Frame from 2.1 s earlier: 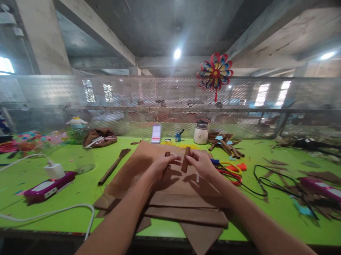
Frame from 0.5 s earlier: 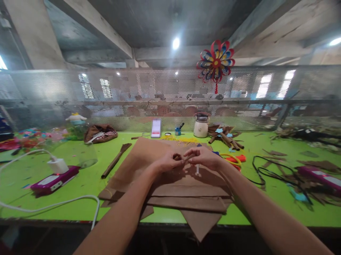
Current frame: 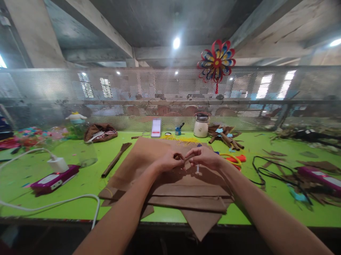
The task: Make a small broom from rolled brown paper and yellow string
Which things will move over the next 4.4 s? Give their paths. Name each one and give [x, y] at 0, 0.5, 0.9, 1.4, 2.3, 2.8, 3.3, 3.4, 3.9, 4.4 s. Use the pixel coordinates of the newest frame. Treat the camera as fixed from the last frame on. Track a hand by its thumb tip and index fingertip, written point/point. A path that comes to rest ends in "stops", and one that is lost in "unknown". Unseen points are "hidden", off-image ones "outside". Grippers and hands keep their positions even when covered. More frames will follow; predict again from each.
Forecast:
folded brown paper strip: [185, 160] [183, 164] [181, 165] [181, 168] [179, 167] [179, 168] [178, 168] [178, 168] [179, 169] [179, 165]
left hand: [186, 164]/[186, 165] [184, 166]/[183, 170] [179, 165]/[180, 168] [178, 166]/[179, 169] [174, 169]/[173, 170] [175, 169]/[174, 170] [172, 169]/[171, 170] [172, 169]/[171, 170] [172, 172]/[172, 173] [178, 158]/[175, 161]
right hand: [191, 163]/[186, 158] [189, 167]/[186, 165] [184, 166]/[185, 169] [188, 167]/[186, 171] [185, 169]/[185, 170] [187, 170]/[185, 170] [188, 172]/[186, 170] [189, 175]/[187, 172] [190, 178]/[186, 175] [187, 169]/[181, 165]

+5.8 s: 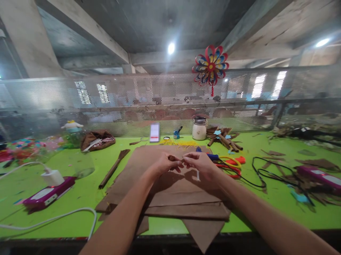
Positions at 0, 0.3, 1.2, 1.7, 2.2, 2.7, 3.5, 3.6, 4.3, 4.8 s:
folded brown paper strip: [182, 161] [183, 160] [188, 159] [190, 158] [189, 165] [182, 159] [180, 157] [179, 157] [179, 155] [174, 151]
short brown paper roll: [172, 159] [173, 159] [177, 163] [176, 163] [176, 160] [170, 157] [168, 155] [168, 154] [168, 154] [165, 162]
left hand: [183, 163]/[183, 165] [184, 164]/[184, 165] [188, 165]/[185, 169] [186, 169]/[185, 173] [188, 166]/[187, 167] [182, 161]/[180, 161] [181, 156]/[178, 155] [181, 156]/[177, 155] [180, 157]/[178, 159] [174, 152]/[172, 152]
right hand: [184, 159]/[183, 161] [187, 158]/[186, 160] [189, 157]/[190, 160] [190, 154]/[194, 158] [188, 159]/[191, 163] [191, 152]/[187, 162] [179, 169]/[183, 178] [179, 169]/[182, 178] [180, 168]/[180, 176] [196, 145]/[195, 150]

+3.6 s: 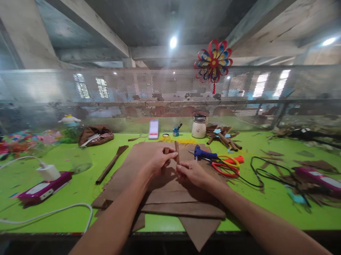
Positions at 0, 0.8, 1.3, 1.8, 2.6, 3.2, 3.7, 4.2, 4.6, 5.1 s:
folded brown paper strip: [177, 155] [178, 153] [172, 149] [170, 151] [168, 151] [167, 151] [165, 154] [166, 152] stops
short brown paper roll: [166, 152] [167, 153] [163, 160] [162, 164] [161, 164] [160, 164] [159, 164] [159, 164] [161, 165] [160, 162]
blue hot glue gun: [205, 154] [205, 154] hidden hidden [198, 146] [198, 154] stops
bundle of yellow string: [178, 140] [178, 140] [178, 140] [178, 140] [178, 140] [178, 140] [177, 142] [172, 140] [167, 138] [167, 138]
left hand: [179, 154]/[176, 154] [179, 155]/[176, 157] [173, 150]/[171, 150] [171, 153]/[169, 152] unknown
right hand: [176, 168]/[179, 176] [178, 167]/[178, 175] [195, 144]/[193, 149] unknown

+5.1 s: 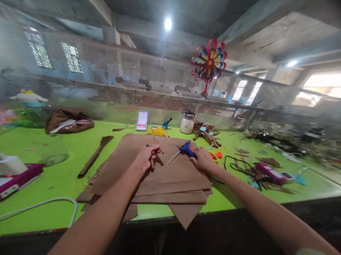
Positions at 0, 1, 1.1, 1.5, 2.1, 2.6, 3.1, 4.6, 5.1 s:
folded brown paper strip: [159, 146] [160, 147] [160, 146] [160, 148] [162, 147] [159, 144] [155, 138] [159, 138] [159, 137]
short brown paper roll: [151, 157] [152, 157] [153, 157] [152, 158] [153, 158] [152, 156] [148, 150] [149, 143] [149, 143]
red and yellow handled scissors: [212, 157] [210, 159] [210, 160] [208, 156] [215, 162] [225, 153] [186, 156] [189, 151] [189, 152]
left hand: [160, 147]/[157, 148] [161, 148]/[159, 149] [161, 148]/[159, 149] [161, 148]/[159, 148] [163, 148]/[161, 147] [161, 145]/[158, 144] [156, 140]/[154, 139] [159, 138]/[158, 138] [160, 139]/[158, 138]
right hand: [191, 158]/[194, 155] [213, 159]/[212, 160] [212, 160]/[210, 160] [211, 158]/[205, 150] [224, 158]/[217, 151] [230, 156]/[226, 149] [184, 159]/[180, 152] [187, 164]/[181, 159] [187, 165]/[180, 159]

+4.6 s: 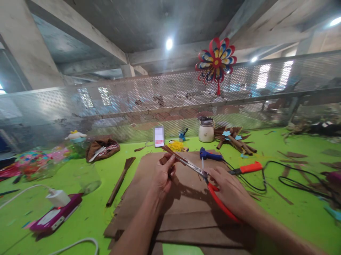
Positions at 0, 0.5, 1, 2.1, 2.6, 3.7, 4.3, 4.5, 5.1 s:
folded brown paper strip: [175, 156] [175, 155] [174, 155] [174, 155] [174, 156] [180, 160] stops
left hand: [175, 157]/[174, 156] [176, 158]/[175, 156] [176, 158]/[173, 158] [174, 158]/[173, 158] [175, 158]/[173, 158] [180, 162]/[179, 162] stops

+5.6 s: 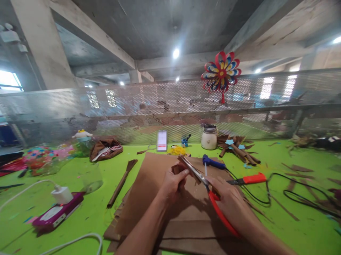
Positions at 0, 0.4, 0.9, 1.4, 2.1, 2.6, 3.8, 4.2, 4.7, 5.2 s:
folded brown paper strip: [189, 170] [189, 171] [190, 171] [190, 171] [186, 168] [185, 167] [199, 177] [199, 180] stops
short brown paper roll: [176, 171] [177, 172] [177, 171] [177, 172] [179, 182] [179, 183] [187, 178] stops
red and yellow handled scissors: [209, 188] [209, 189] [209, 189] [209, 189] [239, 185] [248, 202] [257, 208] stops
left hand: [190, 170]/[188, 171] [190, 170]/[187, 171] [191, 170]/[188, 172] [190, 170]/[187, 172] [186, 170]/[184, 168] [186, 170]/[185, 168] [199, 181]/[199, 183] [200, 182]/[200, 185] [200, 180]/[202, 185] [200, 181]/[201, 182]
right hand: [215, 195]/[202, 181] [216, 197]/[203, 183] [216, 198]/[204, 185] [216, 196]/[205, 186] [237, 190]/[234, 179] [257, 207]/[243, 193] [201, 175]/[202, 179] [205, 173]/[201, 173] [206, 176]/[203, 176] [207, 176]/[204, 175]

